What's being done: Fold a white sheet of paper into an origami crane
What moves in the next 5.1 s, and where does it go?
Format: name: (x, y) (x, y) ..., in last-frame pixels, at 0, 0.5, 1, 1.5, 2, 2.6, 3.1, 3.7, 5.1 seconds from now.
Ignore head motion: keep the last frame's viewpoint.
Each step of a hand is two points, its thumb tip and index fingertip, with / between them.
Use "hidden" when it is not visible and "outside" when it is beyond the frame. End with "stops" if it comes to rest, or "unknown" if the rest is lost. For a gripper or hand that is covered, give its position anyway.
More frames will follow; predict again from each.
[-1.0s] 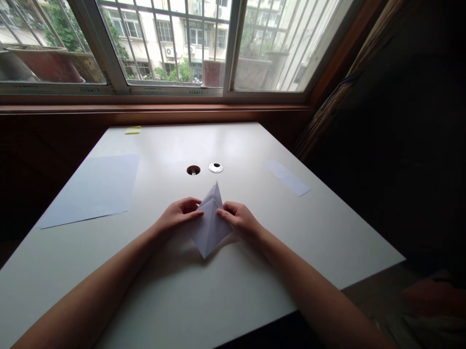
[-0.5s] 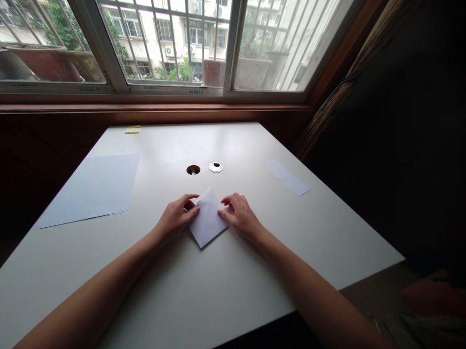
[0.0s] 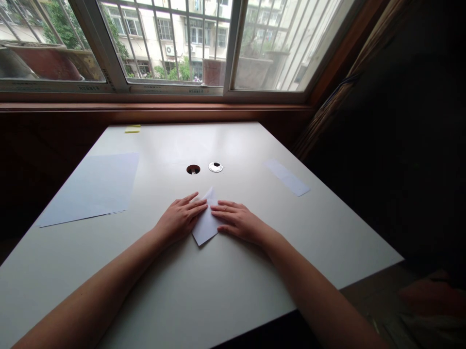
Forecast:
folded white origami paper: (207, 220) (210, 226) (208, 228) (207, 229) (207, 230) (217, 233) (223, 227) (219, 220) (224, 205)
left hand: (198, 216)/(210, 206) (200, 218)/(208, 208) (201, 212)/(204, 195) (191, 201)/(194, 187) (189, 204)/(197, 193) (188, 199)/(193, 198) (190, 205)/(193, 207) (194, 209)/(196, 209) (192, 210)/(205, 205)
right hand: (219, 229)/(210, 214) (225, 220)/(212, 216) (227, 221)/(211, 218) (228, 224)/(211, 220) (227, 223)/(211, 220) (228, 219)/(217, 226) (231, 213)/(224, 219) (215, 233)/(218, 206) (233, 209)/(226, 207)

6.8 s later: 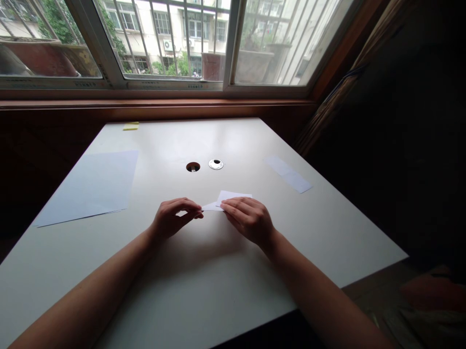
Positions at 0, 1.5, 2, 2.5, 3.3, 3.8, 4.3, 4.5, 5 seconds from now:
folded white origami paper: (223, 202) (223, 201) (225, 199) (223, 209) (215, 210) (210, 211) (211, 207) stops
left hand: (198, 216)/(200, 211) (195, 213)/(201, 211) (194, 212)/(194, 205) (203, 220)/(212, 218) (206, 231)/(215, 214) (200, 215)/(203, 216) (203, 232)/(208, 215) (200, 227)/(207, 216) (199, 219)/(203, 218)
right hand: (228, 213)/(219, 208) (229, 214)/(218, 209) (230, 210)/(223, 204) (231, 209)/(223, 206) (229, 211)/(218, 210) (228, 216)/(218, 212) (223, 224)/(217, 215) (223, 221)/(218, 217) (223, 218)/(219, 216)

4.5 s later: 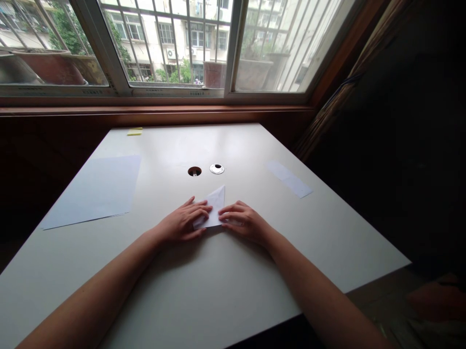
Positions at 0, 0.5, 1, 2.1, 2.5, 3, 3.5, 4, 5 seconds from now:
folded white origami paper: (213, 210) (214, 209) (212, 209) (218, 208) (219, 206) (221, 207) (221, 209) stops
left hand: (202, 231)/(209, 220) (201, 223)/(205, 222) (199, 214)/(205, 214) (203, 223)/(208, 223) (204, 222)/(204, 225) (206, 231)/(213, 230) (206, 236)/(216, 235) (211, 245)/(223, 244) (216, 246)/(231, 236)
right hand: (225, 225)/(220, 221) (225, 222)/(221, 220) (226, 219)/(221, 217) (223, 224)/(216, 221) (224, 218)/(222, 221) (227, 211)/(230, 215) (228, 211)/(230, 211) (232, 208)/(229, 205) (235, 207)/(230, 205)

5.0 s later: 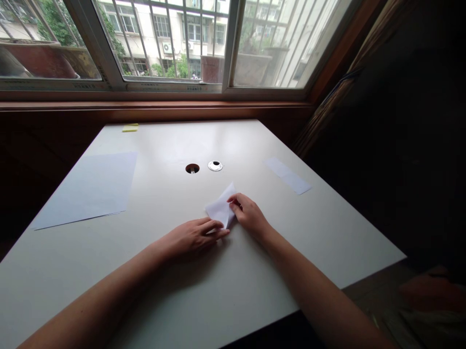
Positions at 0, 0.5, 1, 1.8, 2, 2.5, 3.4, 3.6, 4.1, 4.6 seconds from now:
left hand: (214, 244)/(230, 234) (212, 240)/(222, 241) (211, 238)/(228, 232) (209, 235)/(226, 231) (210, 235)/(226, 231) (207, 236)/(223, 233) (205, 234)/(221, 233) (205, 235)/(222, 235) (208, 241)/(225, 235) (210, 242)/(228, 239)
right hand: (234, 205)/(229, 203) (230, 215)/(226, 200) (232, 216)/(230, 211) (229, 215)/(229, 207) (229, 214)/(229, 207) (229, 212)/(230, 206) (231, 210)/(230, 206) (232, 209)/(231, 205) (227, 215)/(226, 209) (226, 214)/(225, 210)

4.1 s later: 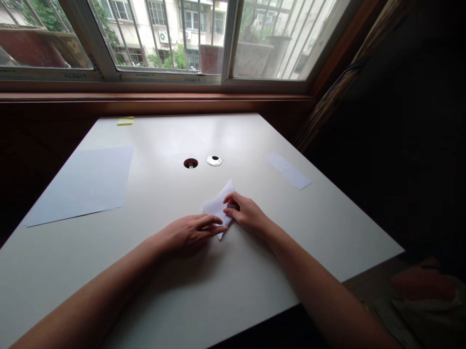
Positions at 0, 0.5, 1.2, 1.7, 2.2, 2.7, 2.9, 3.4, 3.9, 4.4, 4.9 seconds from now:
left hand: (207, 237)/(225, 231) (209, 238)/(228, 234) (211, 238)/(229, 232) (211, 236)/(230, 229) (208, 238)/(227, 241) (209, 238)/(229, 233) (209, 236)/(229, 228) (210, 233)/(227, 224) stops
right hand: (227, 210)/(225, 204) (226, 210)/(225, 205) (226, 208)/(224, 205) (225, 208)/(224, 205) (226, 208)/(225, 205) (225, 208)/(224, 205) (226, 207)/(225, 205) (234, 198)/(235, 191) (226, 207)/(228, 194) (229, 200)/(229, 199) (239, 191)/(237, 191)

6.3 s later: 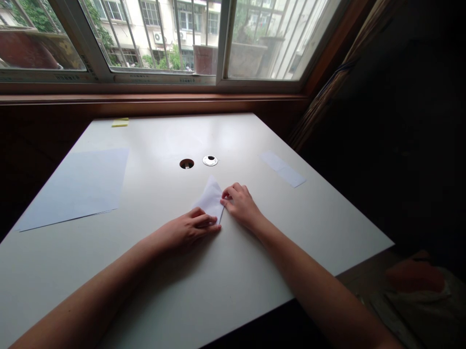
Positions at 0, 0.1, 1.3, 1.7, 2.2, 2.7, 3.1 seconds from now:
left hand: (203, 233)/(222, 229) (204, 234)/(222, 229) (197, 230)/(209, 231) (206, 237)/(223, 228) (207, 236)/(224, 228) (209, 236)/(223, 223) (208, 233)/(222, 223)
right hand: (223, 200)/(223, 199) (223, 200)/(223, 199) (223, 201)/(223, 199) (223, 200)/(224, 199) (223, 199)/(225, 199) (220, 201)/(221, 200) (223, 209)/(214, 205)

